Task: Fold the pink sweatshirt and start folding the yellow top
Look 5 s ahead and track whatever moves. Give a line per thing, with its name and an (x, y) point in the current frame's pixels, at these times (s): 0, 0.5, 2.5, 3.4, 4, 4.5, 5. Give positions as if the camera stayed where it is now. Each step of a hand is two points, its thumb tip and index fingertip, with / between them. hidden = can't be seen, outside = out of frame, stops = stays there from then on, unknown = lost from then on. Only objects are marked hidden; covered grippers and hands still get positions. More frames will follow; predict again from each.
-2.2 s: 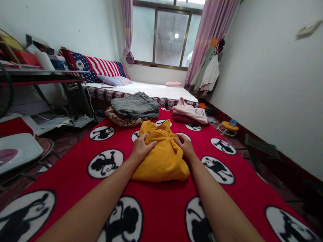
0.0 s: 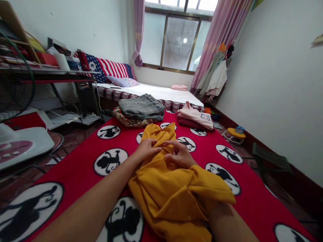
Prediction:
yellow long-sleeved top: (169, 183) (168, 174) (155, 175) (165, 159) (168, 158) (170, 159) (161, 172)
left hand: (161, 148)/(159, 144) (133, 130)/(133, 130) (147, 138)/(145, 136) (132, 175)/(138, 164) (102, 162)/(101, 163) (130, 183)/(135, 195) (104, 197)/(102, 193)
right hand: (165, 156)/(164, 143) (196, 140)/(197, 140) unknown

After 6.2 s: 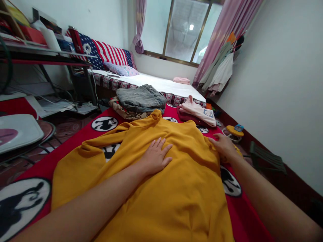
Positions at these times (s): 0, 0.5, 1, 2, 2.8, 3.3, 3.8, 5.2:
yellow long-sleeved top: (166, 173) (165, 173) (162, 173) (156, 163) (155, 163) (158, 163) (161, 158) (163, 173)
left hand: (172, 158)/(171, 145) (173, 158)/(171, 143) (162, 139)/(163, 132) (141, 115)/(149, 116) (147, 114)/(146, 111) (142, 114)/(142, 113) (139, 113)/(140, 111) (160, 152)/(158, 139)
right hand: (211, 139)/(212, 139) (206, 131)/(206, 128) (176, 141)/(179, 134) (176, 142)/(179, 135) (176, 141)/(179, 135) (193, 136)/(204, 128) (200, 123)/(202, 121) (198, 174)/(198, 171)

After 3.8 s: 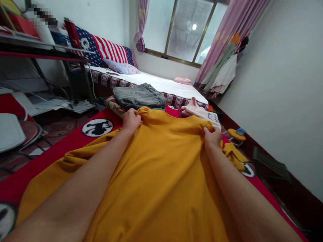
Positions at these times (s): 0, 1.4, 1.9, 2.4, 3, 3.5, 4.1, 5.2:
yellow long-sleeved top: (160, 168) (163, 189) (166, 179) (155, 187) (153, 184) (164, 185) (182, 192) (180, 190)
left hand: (137, 116)/(138, 114) (160, 163)/(158, 147) (160, 164)/(159, 148) (161, 164)/(159, 147) (117, 147)/(120, 131) (75, 146)/(76, 141) (158, 178)/(167, 149) outside
right hand: (204, 128)/(207, 126) (204, 192)/(203, 187) (214, 146)/(215, 144) (173, 153)/(175, 141) (171, 156)/(169, 152) (146, 184)/(143, 183) (150, 179)/(145, 178) (185, 135)/(183, 132)

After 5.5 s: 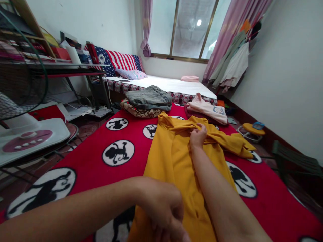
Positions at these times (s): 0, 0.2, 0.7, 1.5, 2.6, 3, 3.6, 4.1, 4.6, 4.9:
yellow long-sleeved top: (183, 165) (182, 164) (185, 161) (186, 159) (185, 167) (183, 169) (184, 169) (188, 169) (193, 167) (194, 167)
left hand: outside/(172, 239) (177, 150)/(178, 151) (173, 151)/(171, 136) (176, 153)/(177, 141) (180, 158)/(181, 145) (173, 156)/(183, 156) (176, 155)/(182, 159) (186, 169)/(181, 144) (186, 169)/(182, 146) (186, 169)/(182, 147)
right hand: (196, 132)/(197, 124) (200, 132)/(204, 124) (223, 130)/(225, 123) (183, 120)/(183, 120) (178, 127)/(173, 122) (189, 136)/(185, 129) (192, 132)/(187, 130) (198, 135)/(195, 130) (232, 139)/(231, 137) (261, 131)/(262, 132)

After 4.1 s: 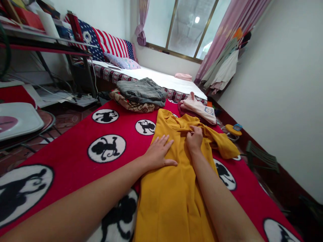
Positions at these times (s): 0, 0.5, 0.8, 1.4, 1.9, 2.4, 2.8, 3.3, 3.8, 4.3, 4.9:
yellow long-sleeved top: (179, 165) (184, 163) (184, 163) (181, 161) (184, 160) (180, 158) (179, 163) (181, 164) (179, 164) (179, 163) (184, 164)
left hand: (178, 166)/(174, 141) (178, 165)/(175, 143) (178, 166)/(175, 144) (164, 133)/(166, 140) (171, 150)/(172, 142) (170, 148)/(175, 143) (164, 144)/(168, 137) (164, 144)/(168, 139) (163, 144)/(171, 147) (172, 147)/(169, 148) (165, 204)/(156, 204)
right hand: (191, 133)/(188, 127) (219, 139)/(219, 136) (244, 132)/(244, 133) (192, 178)/(183, 158) (180, 121)/(179, 122) (185, 110)/(183, 112) (181, 128)/(177, 122) (191, 203)/(174, 193) (185, 179)/(180, 178) (183, 161)/(189, 145) (186, 175)/(182, 173)

